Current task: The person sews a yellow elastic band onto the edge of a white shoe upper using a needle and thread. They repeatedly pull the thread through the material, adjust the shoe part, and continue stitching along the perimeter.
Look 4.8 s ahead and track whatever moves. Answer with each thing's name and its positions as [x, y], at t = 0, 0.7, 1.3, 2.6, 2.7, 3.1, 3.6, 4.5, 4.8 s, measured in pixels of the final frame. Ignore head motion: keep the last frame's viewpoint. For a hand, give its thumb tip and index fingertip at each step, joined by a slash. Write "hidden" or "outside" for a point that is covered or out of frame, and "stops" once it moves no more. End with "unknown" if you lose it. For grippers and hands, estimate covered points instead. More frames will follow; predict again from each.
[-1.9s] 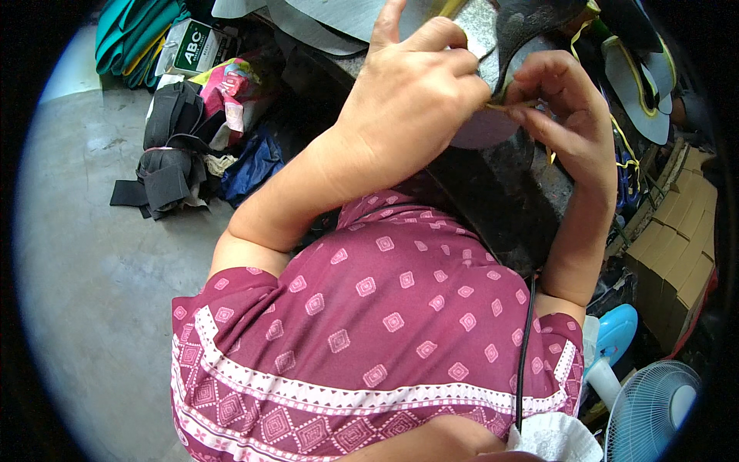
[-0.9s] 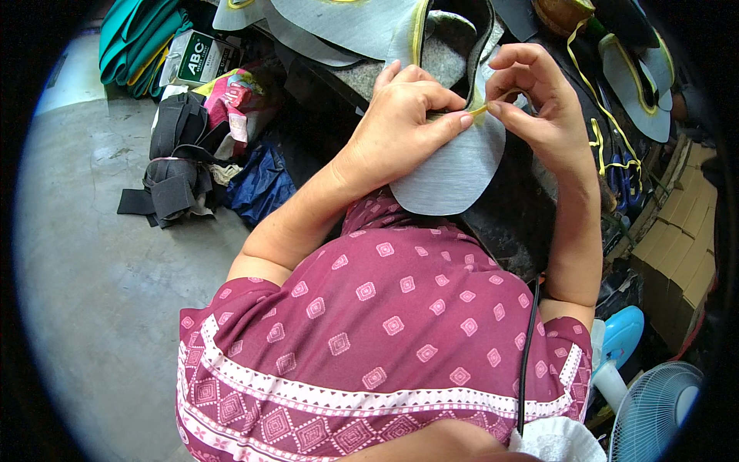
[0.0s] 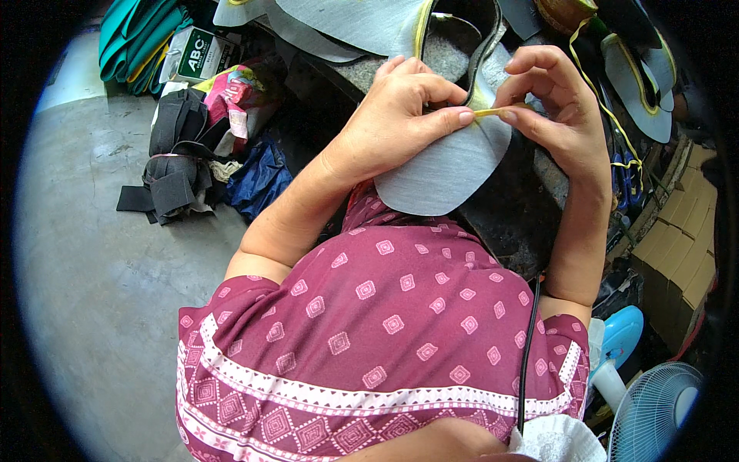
grey-white shoe upper with black lining: [453, 136] [460, 138] [459, 115] [467, 131] [466, 130] [465, 134] [465, 112] [473, 127] [473, 129]
long yellow elastic band: [491, 112] [492, 101] [489, 94] [494, 107] [490, 100] [488, 91] [498, 89] [504, 67] [504, 70]
left hand: [467, 123]/[456, 105] [475, 123]/[466, 113] [450, 119]/[450, 114] [466, 127]/[460, 111] [465, 127]/[459, 111] [480, 119]/[466, 113] [464, 104]/[463, 66] [482, 109]/[486, 90] [483, 113]/[488, 83]
right hand: [501, 114]/[503, 64] [490, 103]/[492, 62] [496, 78]/[504, 46] [507, 108]/[496, 56] [499, 97]/[492, 49] [489, 95]/[487, 51] [516, 85]/[512, 43] [507, 67]/[520, 31] [507, 70]/[520, 34]

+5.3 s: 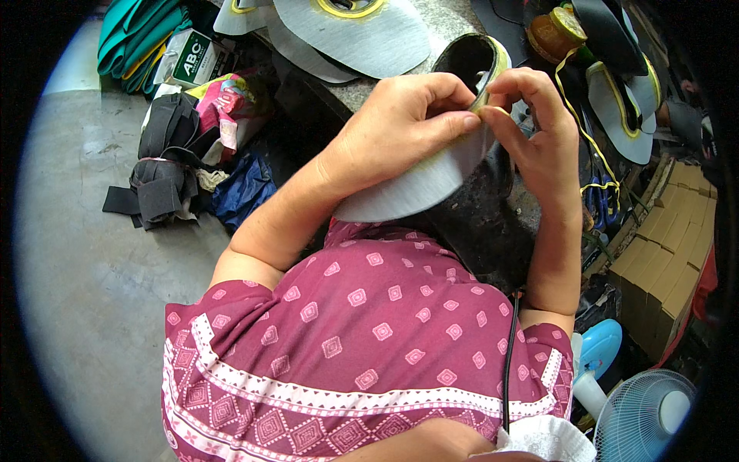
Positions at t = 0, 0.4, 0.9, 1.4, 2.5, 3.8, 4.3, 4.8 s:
grey-white shoe upper with black lining: [450, 150] [446, 162] [460, 172] [458, 175] [445, 174] [452, 173] [436, 167] [440, 166]
long yellow elastic band: [487, 104] [497, 122] [509, 110] [506, 107] [504, 128] [506, 131] [488, 121] [496, 126]
left hand: [472, 125]/[471, 109] [457, 135]/[461, 126] [470, 145]/[483, 114] [467, 148]/[479, 116] [463, 141]/[471, 112] [462, 148]/[478, 100] [451, 134]/[462, 90] [447, 137]/[456, 92]
right hand: [486, 114]/[494, 84] [512, 123]/[514, 92] [514, 111]/[533, 81] [506, 106]/[522, 83] [516, 124]/[523, 82] [514, 100]/[551, 82] [509, 98]/[515, 67] [515, 94]/[536, 57]

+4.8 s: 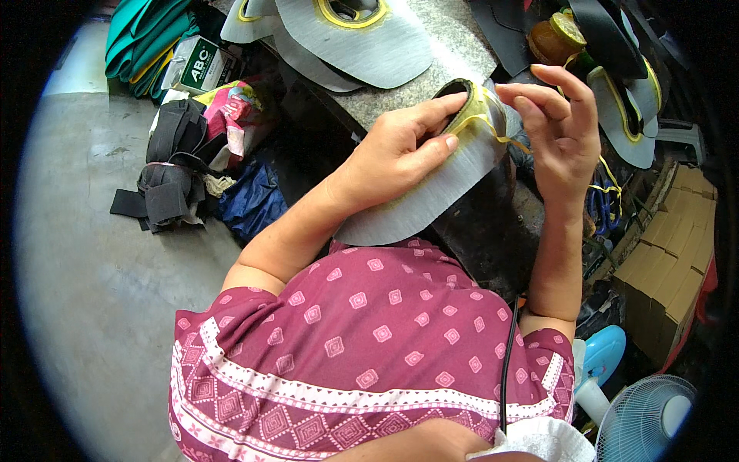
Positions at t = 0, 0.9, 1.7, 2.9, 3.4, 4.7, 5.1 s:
long yellow elastic band: [497, 134] [489, 125] [490, 122] [502, 129] [502, 114] [506, 107] [503, 106]
left hand: [449, 145]/[458, 101] [455, 151]/[468, 108] [457, 148]/[469, 109] [467, 157]/[474, 110] [466, 155]/[473, 118] [475, 137]/[478, 117] [476, 134]/[473, 121]
right hand: [514, 102]/[534, 64] [493, 112]/[517, 101] [496, 119]/[510, 88] [510, 124]/[537, 92] [506, 110]/[523, 84] [493, 105]/[510, 79] [484, 104]/[501, 78]

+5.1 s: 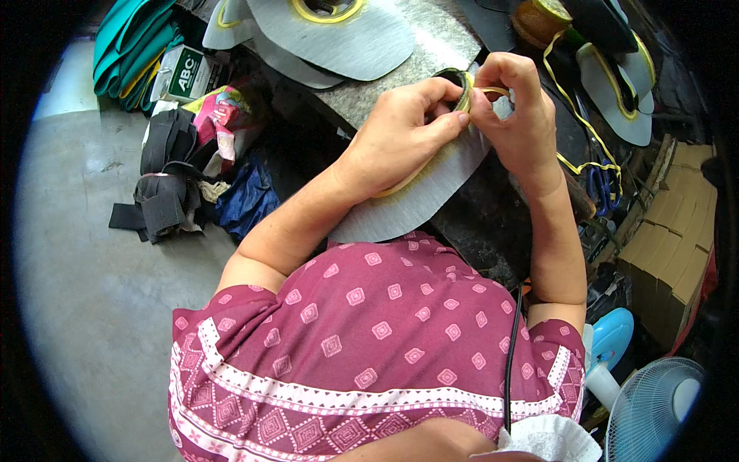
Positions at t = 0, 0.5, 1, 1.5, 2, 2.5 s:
grey-white shoe upper with black lining: [427, 173] [404, 134] [217, 53] [288, 78] [286, 94] [308, 81]
long yellow elastic band: [491, 89] [555, 137] [501, 109] [508, 110] [490, 133] [501, 130]
left hand: [464, 120]/[461, 107] [389, 92]/[395, 91] [159, 72]/[168, 43] [214, 66]/[231, 38] [217, 84]/[233, 58] [271, 67]/[283, 54]
right hand: [471, 88]/[485, 60] [612, 164]/[619, 147] [604, 199]/[631, 166] [604, 190]/[632, 170] [612, 163]/[618, 148] [598, 190]/[611, 163]

